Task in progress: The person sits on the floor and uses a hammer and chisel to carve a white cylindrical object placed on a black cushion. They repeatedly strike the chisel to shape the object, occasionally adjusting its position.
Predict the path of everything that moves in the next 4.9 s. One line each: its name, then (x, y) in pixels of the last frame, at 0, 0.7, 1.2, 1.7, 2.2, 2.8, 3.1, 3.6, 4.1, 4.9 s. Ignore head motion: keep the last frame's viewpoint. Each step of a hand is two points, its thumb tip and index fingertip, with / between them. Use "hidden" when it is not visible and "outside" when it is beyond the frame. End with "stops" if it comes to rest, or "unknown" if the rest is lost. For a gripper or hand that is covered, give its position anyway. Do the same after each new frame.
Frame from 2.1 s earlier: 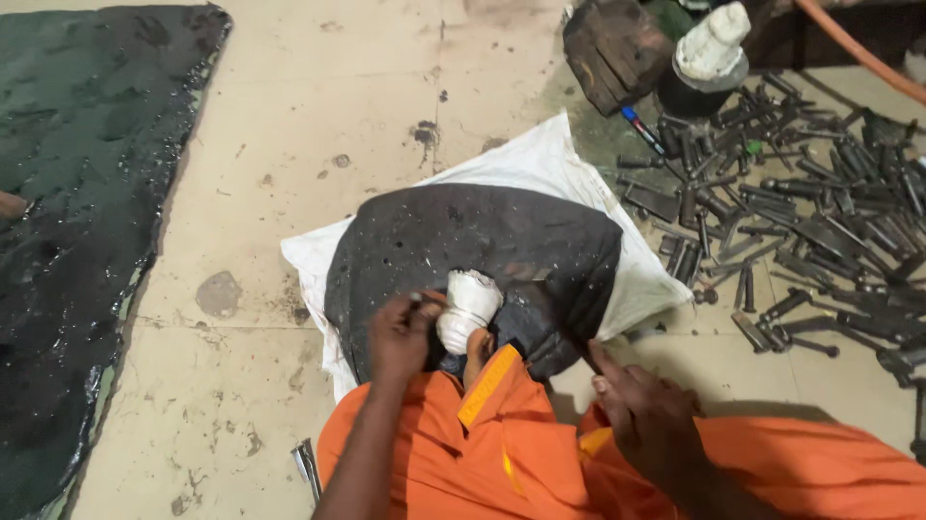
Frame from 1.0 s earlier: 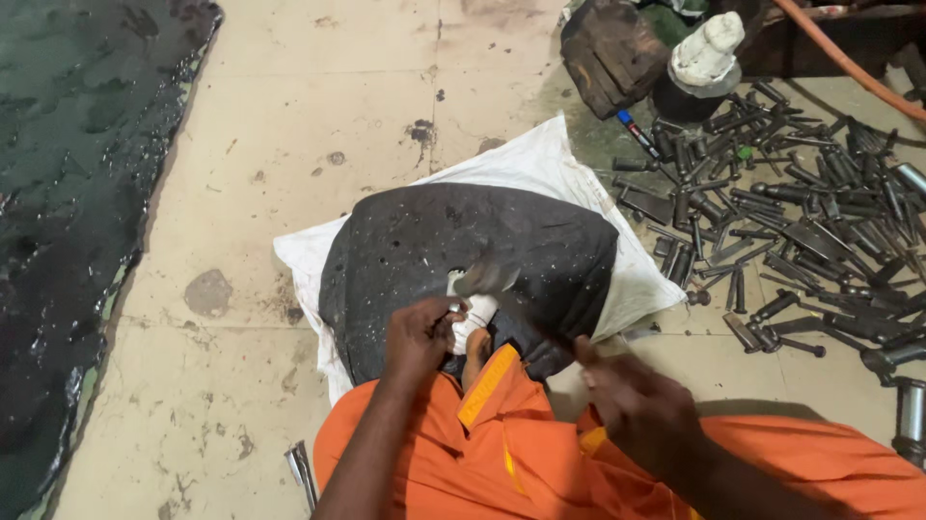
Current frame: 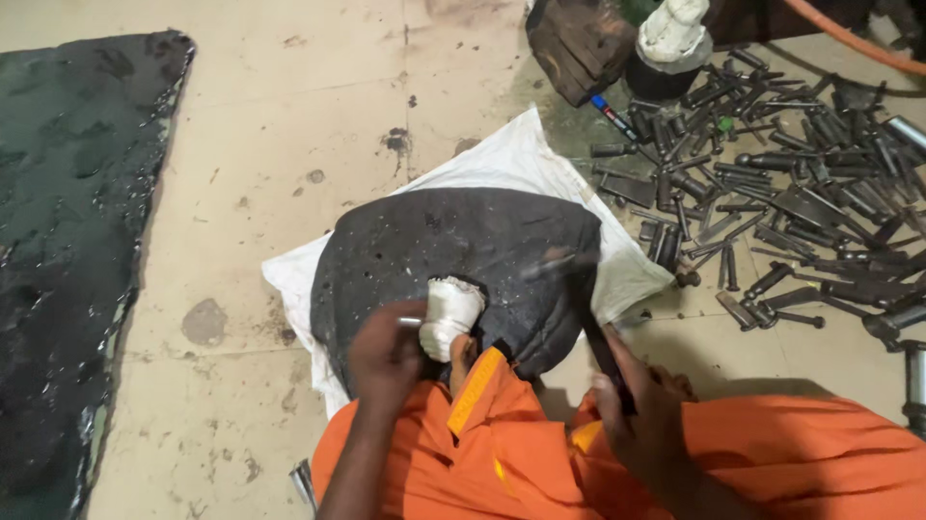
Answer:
black-handled hammer: (596, 335) (433, 277) (499, 256) (481, 314) (494, 313) (515, 337) (522, 339) (525, 364) (525, 373) (570, 374)
small steel chisel: (411, 321) (429, 355) (427, 311) (435, 313) (439, 313) (449, 319) (456, 317) (467, 322) (472, 324) hidden
left hand: (410, 334)/(419, 309) (445, 363)/(434, 351) (437, 321)/(438, 316) (444, 314)/(444, 317) (446, 320)/(450, 310) (455, 322)/(453, 318) (455, 328)/(457, 312) (457, 335)/(465, 314) (470, 332)/(469, 323) (477, 328)/(482, 320)
right hand: (592, 375)/(596, 339) (449, 301)/(450, 279) (519, 302)/(519, 267) (568, 376)/(502, 317) (567, 365)/(532, 309) (577, 390)/(551, 342) (567, 406)/(555, 358) (561, 425)/(562, 386) (552, 434)/(557, 392) (563, 423)/(573, 387)

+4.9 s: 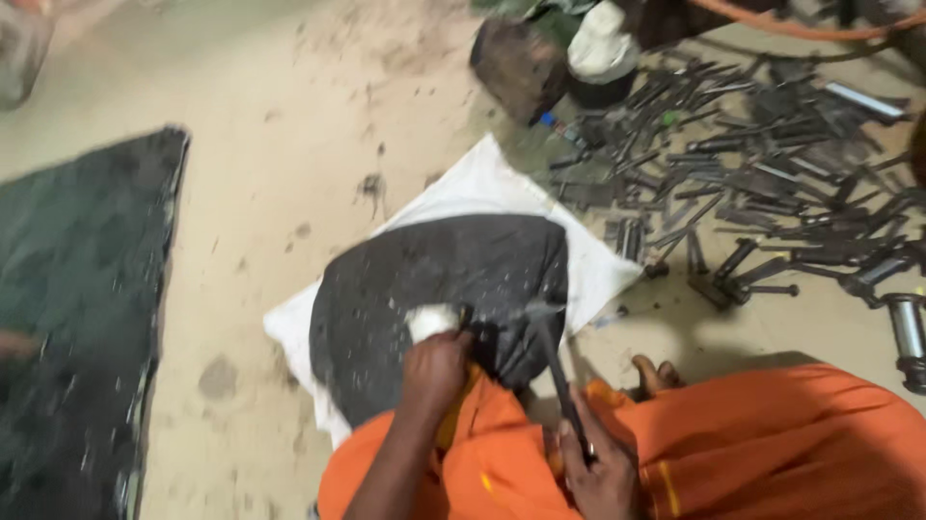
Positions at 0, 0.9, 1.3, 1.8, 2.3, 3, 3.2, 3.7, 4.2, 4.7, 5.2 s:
black-handled hammer: (558, 378) (485, 247) (469, 258) (486, 321) (512, 342) (468, 269) (439, 282) (436, 269) (501, 294) (475, 324) (492, 338)
small steel chisel: hidden (425, 324) (423, 331) (441, 328) (455, 333) (424, 384) (419, 375) (406, 355) (420, 328) (432, 332) (437, 335)
left hand: (464, 347)/(469, 339) (431, 330)/(430, 324) (428, 333)/(429, 328) (445, 332)/(443, 323) (451, 343)/(455, 324) (436, 380)/(428, 367) (431, 375)/(423, 366) (423, 353)/(420, 345) (429, 328)/(429, 329) (434, 336)/(435, 329) (439, 338)/(441, 330)
right hand: (559, 427)/(564, 391) (545, 325)/(523, 271) (526, 336)/(500, 289) (541, 370)/(519, 325) (557, 390)/(543, 348) (470, 310)/(462, 290) (442, 314)/(444, 301) (445, 296)/(451, 286) (543, 341)/(530, 291) (535, 376)/(515, 336) (558, 398)/(533, 363)

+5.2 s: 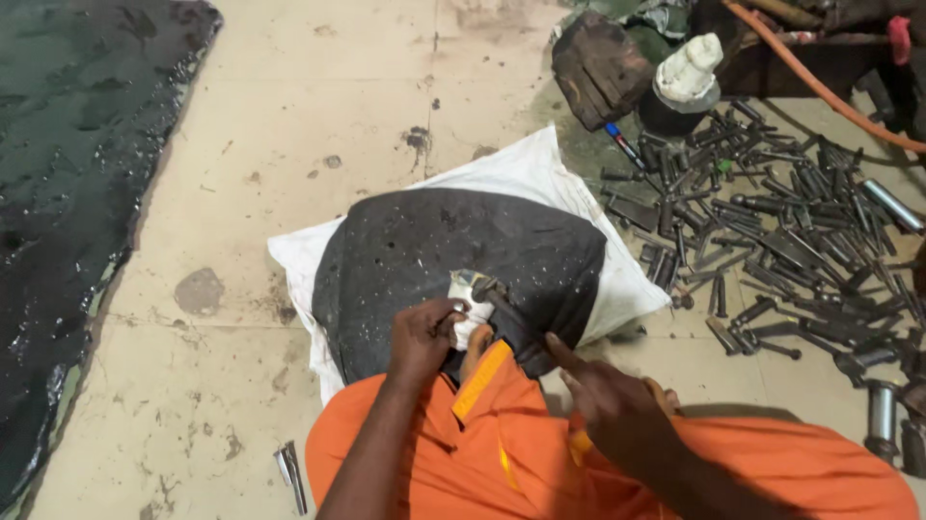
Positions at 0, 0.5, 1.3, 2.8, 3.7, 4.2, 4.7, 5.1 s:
black-handled hammer: (524, 326) (520, 343) (531, 353) (531, 271) (557, 183) (584, 134) (496, 240) (507, 273)
small steel chisel: (457, 309) (465, 314) hidden (436, 292) (465, 290) (456, 292) (451, 294) (447, 296)
left hand: (459, 312)/(462, 305) (457, 321)/(464, 303) (463, 332)/(472, 312) (447, 301)/(446, 289) (477, 296)/(472, 291) (469, 297)/(467, 291) (463, 300)/(464, 295) (458, 301)/(461, 301)
right hand: (575, 401)/(562, 361) (567, 417)/(550, 367) (560, 427)/(558, 384) (554, 311)/(550, 285) (616, 285)/(579, 213) (636, 237)/(624, 182) (563, 291)/(522, 265) (553, 308)/(523, 274)

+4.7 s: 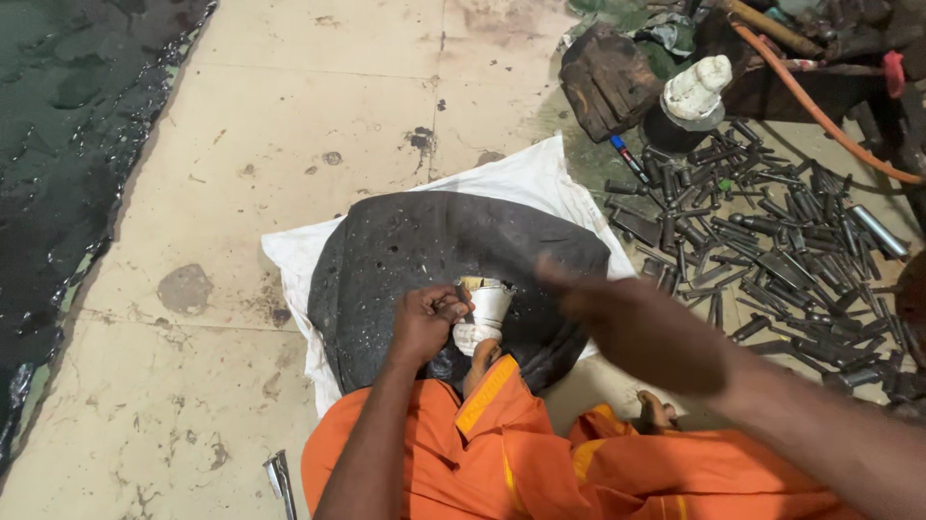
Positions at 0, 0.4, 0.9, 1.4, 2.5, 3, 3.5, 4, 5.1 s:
black-handled hammer: (514, 253) (519, 286) (563, 244) (556, 322) (538, 358) (555, 369) (560, 388) (597, 313) (570, 353)
small steel chisel: (450, 300) (446, 302) (457, 303) (468, 303) (478, 317) (490, 317) (461, 273) (451, 298) (468, 314)
left hand: (462, 307)/(463, 302) (457, 308)/(461, 308) (467, 305)/(465, 298) (471, 312)/(473, 295) (472, 336)/(479, 314) (476, 333)/(491, 313) (459, 288)/(461, 274) (453, 305)/(457, 295) (465, 326)/(479, 299)
right hand: (581, 308)/(538, 280) (565, 324)/(535, 287) (613, 326)/(609, 276) (589, 387)/(585, 339) (570, 438)/(570, 400) (569, 445)/(582, 414) (564, 450)/(572, 414) (611, 393)/(615, 356) (580, 414)/(593, 380)

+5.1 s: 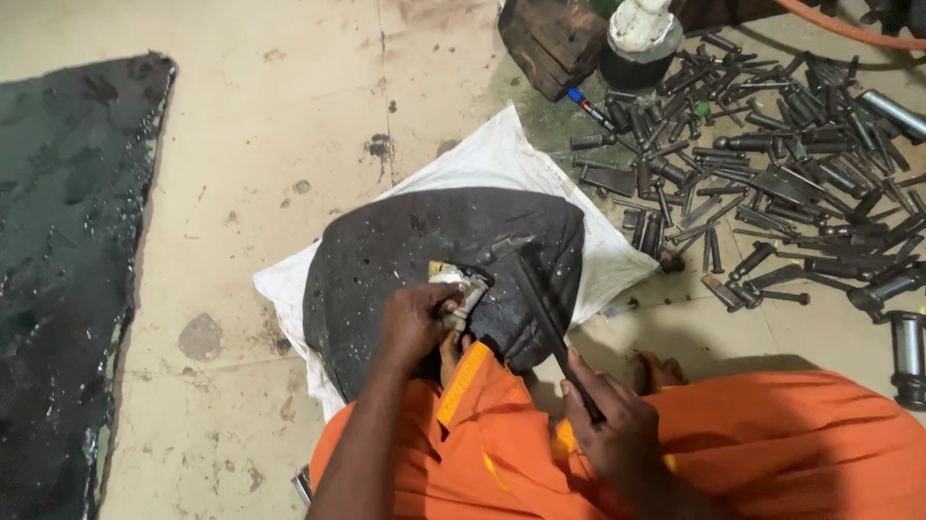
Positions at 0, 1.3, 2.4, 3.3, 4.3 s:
white carved cylindrical piece: (457, 296) (452, 304) (452, 300) (452, 300) (420, 331)
black-handled hammer: (547, 324) (419, 249) (527, 305) (557, 340) (552, 361)
small steel chisel: (450, 305) (418, 295) (452, 296) (361, 305) hidden
left hand: (451, 317)/(457, 288) (435, 300)/(432, 297) (449, 308)/(452, 289) (374, 312)/(369, 304) (413, 292)/(414, 299)
right hand: (568, 382)/(573, 346) (450, 281)/(459, 254) (583, 363)/(575, 340) (577, 391)/(574, 356) (542, 402)/(560, 346)

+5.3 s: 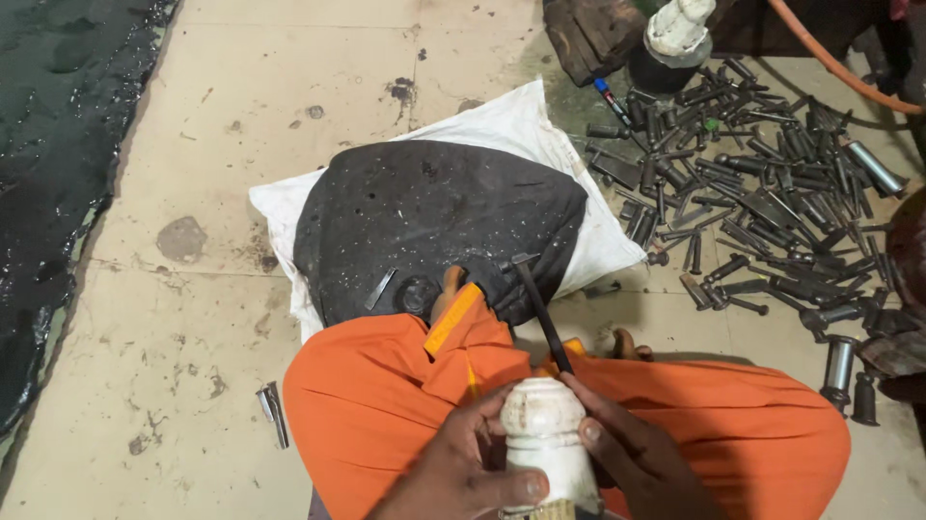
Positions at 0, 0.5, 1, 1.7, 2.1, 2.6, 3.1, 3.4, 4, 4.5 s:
white carved cylindrical piece: (547, 448) (554, 487) (559, 509) (524, 452) (468, 341) (461, 277) (458, 271) stops
black-handled hammer: (543, 315) (543, 315) (543, 315) (543, 315) (543, 315) (543, 315) (543, 315) (543, 315) (550, 331) (556, 238)
small steel chisel: (382, 287) (382, 287) (382, 287) (382, 287) (382, 287) (382, 287) (382, 287) (386, 274) (393, 251) (412, 232)
left hand: (545, 487)/(553, 394) outside/(542, 409) outside/(555, 424) (507, 492)/(509, 388) (483, 350)/(442, 322) (482, 308)/(449, 257) (467, 289)/(438, 251) (391, 267)/(391, 261) (419, 251)/(407, 242) (443, 228)/(446, 229)
right hand: (589, 426)/(566, 388) (604, 473)/(580, 422) outside/(600, 461) (580, 493)/(563, 433) (477, 388)/(476, 305) (494, 284)/(473, 250) (497, 257)/(481, 243) (492, 249)/(484, 232) (593, 304)/(590, 300) (622, 242)/(627, 209)

